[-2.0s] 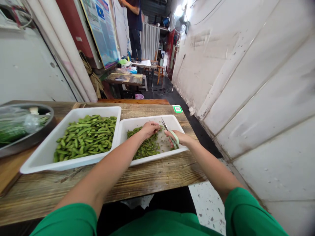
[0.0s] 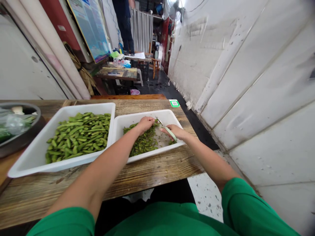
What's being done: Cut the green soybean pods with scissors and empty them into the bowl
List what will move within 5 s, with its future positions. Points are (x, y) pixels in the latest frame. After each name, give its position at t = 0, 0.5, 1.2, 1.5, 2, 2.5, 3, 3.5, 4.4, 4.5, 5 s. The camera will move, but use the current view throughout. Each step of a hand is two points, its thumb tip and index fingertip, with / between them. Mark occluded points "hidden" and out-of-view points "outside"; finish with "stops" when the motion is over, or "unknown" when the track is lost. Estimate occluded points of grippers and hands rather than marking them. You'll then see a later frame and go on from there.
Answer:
scissors with pale green handles: (166, 128) (172, 121) (172, 120) (171, 126) (167, 128) (176, 128) (175, 129) (174, 131) (185, 128) (185, 127) (184, 131)
green soybean pod: hidden hidden (164, 126) (156, 125) (154, 122) (155, 122) (159, 118) (158, 124) hidden hidden hidden
left hand: (156, 123)/(156, 124) (160, 126)/(158, 125) (164, 131)/(165, 129) (161, 125)/(158, 126) (159, 121)/(156, 122) (157, 122)/(156, 122) (160, 123)/(157, 120) (161, 125)/(159, 123) (173, 136)/(169, 134) (172, 136)/(170, 133) (163, 129)/(160, 129)
right hand: (159, 131)/(166, 134) (164, 120)/(168, 125) (165, 117)/(166, 123) (164, 130)/(171, 132) (161, 133)/(168, 135) (168, 130)/(173, 136) (166, 131)/(176, 136) (165, 136)/(177, 138) (178, 132)/(185, 134) (177, 132)/(184, 134) (178, 136)/(184, 137)

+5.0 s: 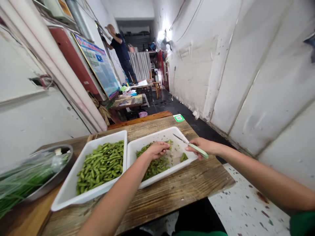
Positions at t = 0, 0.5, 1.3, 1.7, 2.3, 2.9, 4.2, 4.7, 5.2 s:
scissors with pale green handles: (190, 146) (192, 150) (189, 154) (191, 153) (189, 150) (191, 149) (195, 150) (196, 147) (200, 148)
green soybean pod: (168, 143) (172, 142) (170, 151) (169, 143) (170, 142) (170, 139) (149, 135) hidden hidden
left hand: (172, 146)/(169, 147) (171, 144)/(171, 144) (173, 150)/(171, 151) (170, 143)/(168, 146) (169, 142)/(167, 143) (171, 142)/(170, 143) (152, 137)/(151, 135) (153, 145)/(154, 145) unknown
right hand: (185, 152)/(193, 152) (184, 156)/(193, 157) (182, 160)/(192, 161) (183, 159)/(192, 159) (180, 152)/(188, 156) (182, 154)/(191, 156) (189, 156)/(197, 158) (192, 152)/(196, 154) (196, 154)/(196, 154)

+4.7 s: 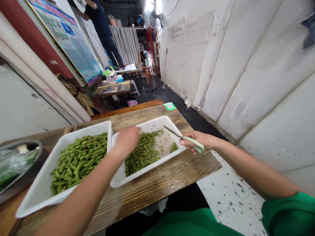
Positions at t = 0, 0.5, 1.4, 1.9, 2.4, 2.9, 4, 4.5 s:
scissors with pale green handles: (184, 138) (188, 138) (177, 144) (180, 142) (178, 142) (178, 142) (184, 144) (182, 144)
green soybean pod: hidden hidden (161, 139) (159, 131) stops
right hand: (180, 144)/(184, 145) (184, 145)/(184, 145) (169, 150)/(180, 150) (172, 141)/(175, 150) (170, 142)/(173, 149) (169, 146)/(175, 151) (179, 154)/(184, 151) (176, 152)/(181, 148)

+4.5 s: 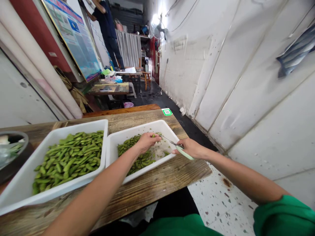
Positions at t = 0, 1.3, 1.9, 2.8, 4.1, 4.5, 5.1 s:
left hand: (163, 138)/(159, 140) (159, 134)/(158, 136) (162, 137)/(161, 140) (100, 138)/(99, 135) (157, 141)/(157, 143) (160, 141)/(159, 144) unknown
right hand: (173, 154)/(177, 151) (173, 147)/(177, 153) (170, 150)/(176, 155) (169, 149)/(171, 151) (175, 158)/(177, 160) (173, 159)/(179, 161) (174, 151)/(176, 157)

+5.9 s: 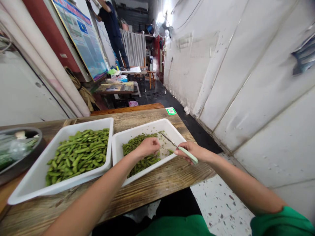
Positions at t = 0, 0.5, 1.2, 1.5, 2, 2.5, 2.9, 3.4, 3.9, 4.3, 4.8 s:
left hand: (159, 148)/(161, 148) (157, 153)/(160, 154) (162, 136)/(162, 139) (160, 134)/(161, 136) (161, 132)/(159, 134) (162, 136)/(161, 138) (161, 133)/(161, 132) (155, 133)/(154, 132) (135, 149)/(135, 150) (151, 158)/(153, 157) (164, 137)/(163, 138)
right hand: (174, 154)/(179, 154) (175, 152)/(182, 153) (177, 153)/(182, 152) (175, 154)/(178, 152) (174, 151)/(177, 151) (175, 152)/(182, 153) (175, 148)/(180, 155) (174, 152)/(183, 154) (177, 155)/(179, 155) (176, 156)/(177, 155) (179, 157)/(182, 154)

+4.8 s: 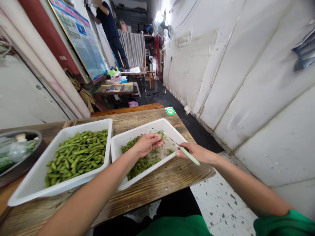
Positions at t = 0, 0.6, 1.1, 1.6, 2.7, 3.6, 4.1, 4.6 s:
green soybean pod: hidden hidden hidden hidden hidden (161, 135) (160, 136) (155, 136)

